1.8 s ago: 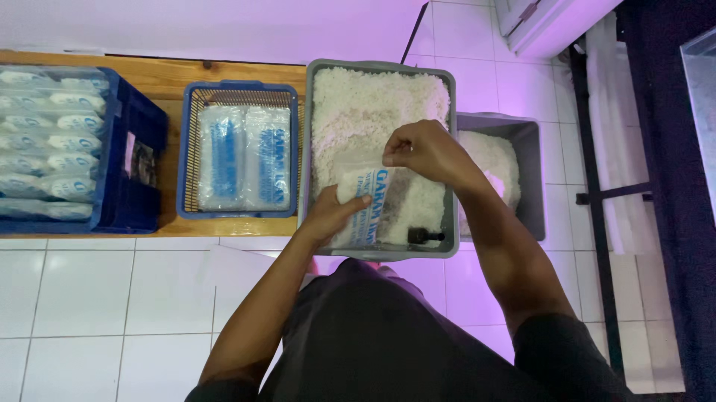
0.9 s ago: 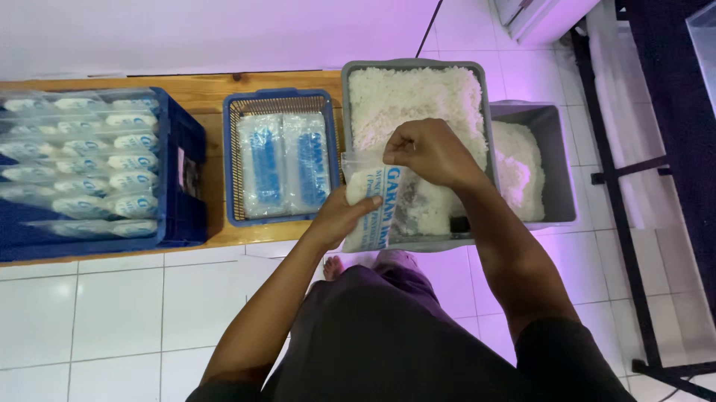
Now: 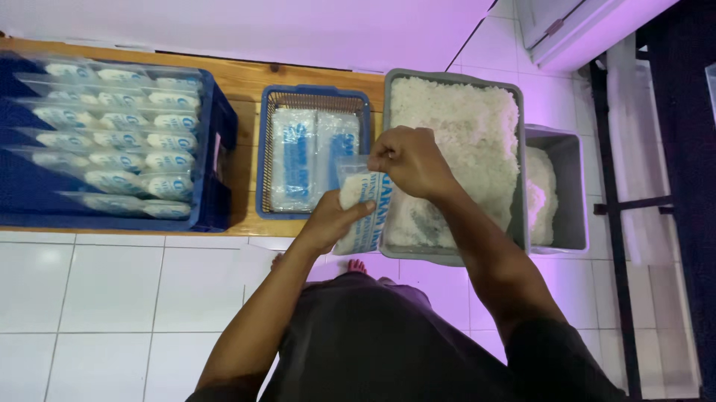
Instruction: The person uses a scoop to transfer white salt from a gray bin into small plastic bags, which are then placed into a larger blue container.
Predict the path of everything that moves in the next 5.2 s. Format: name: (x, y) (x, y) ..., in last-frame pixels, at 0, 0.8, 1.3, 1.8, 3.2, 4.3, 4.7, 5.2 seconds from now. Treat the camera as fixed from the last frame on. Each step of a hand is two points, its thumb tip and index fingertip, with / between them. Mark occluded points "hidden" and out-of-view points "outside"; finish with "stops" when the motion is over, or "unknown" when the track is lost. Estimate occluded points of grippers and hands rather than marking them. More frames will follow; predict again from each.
filled salt bag with blue print: (364, 208) (281, 214) (269, 216) (176, 230) (65, 164) (101, 185) (74, 177) (62, 186)
left hand: (378, 202)/(377, 196) (288, 208)/(293, 200) (274, 212)/(280, 206) (189, 219)/(206, 209) (60, 184)/(58, 159) (80, 181)/(80, 172) (50, 167)/(41, 152) (52, 168)/(35, 130)
right hand: (364, 167)/(371, 163) (273, 165)/(278, 160) (245, 172)/(253, 167) (125, 177)/(127, 172) (36, 181)/(33, 147) (102, 179)/(106, 182) (72, 173)/(70, 162) (98, 162)/(95, 163)

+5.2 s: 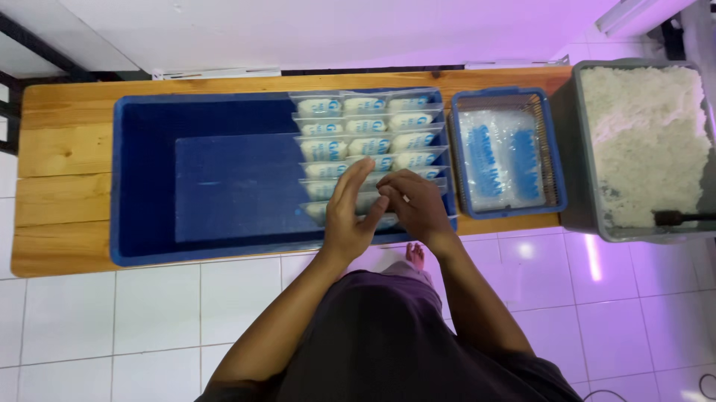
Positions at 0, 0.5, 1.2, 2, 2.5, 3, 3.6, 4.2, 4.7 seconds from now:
clear zip bag with blue print: hidden hidden hidden (485, 161) (511, 162) (563, 171) (590, 174) (682, 193) (678, 168)
small black scoop: (677, 218) (677, 218) (677, 218) (677, 218) (677, 218) (677, 218) (677, 218) (677, 218) (654, 221)
left hand: (386, 196)/(373, 164) (521, 199)/(512, 172) (512, 209)/(512, 200) (508, 198)/(492, 183) (546, 166)/(505, 124) (570, 201)/(556, 137) (592, 195)/(603, 141) (661, 208)/(675, 165) (705, 182)/(677, 136)
right hand: (384, 185)/(379, 187) (488, 184)/(487, 184) (481, 191)/(491, 179) (501, 179)/(500, 168) (520, 204)/(522, 190) (580, 171)/(579, 159) (604, 176)/(606, 167) (701, 208)/(703, 178) (668, 224)/(670, 223)

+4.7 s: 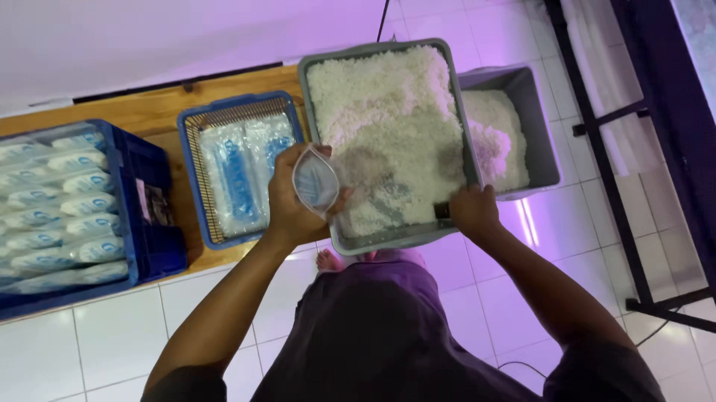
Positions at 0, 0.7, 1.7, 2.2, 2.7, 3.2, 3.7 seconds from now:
clear zip bag with blue print: (317, 183) (317, 196) (368, 196) (397, 183) (367, 200) (350, 205) (364, 201)
small black scoop: (447, 210) (391, 223) (409, 180) (428, 171) (423, 160) (378, 202) (399, 165)
left hand: (352, 193)/(308, 147) (353, 192)/(302, 165) (392, 202)/(359, 170) (412, 194)/(386, 161) (387, 199)/(354, 172) (375, 204)/(337, 177) (391, 212)/(353, 171)
right hand: (460, 211)/(464, 210) (406, 223)/(415, 228) (429, 181)/(423, 175) (451, 170)/(465, 166) (456, 165)/(462, 162) (383, 206)/(392, 215) (421, 165)/(415, 164)

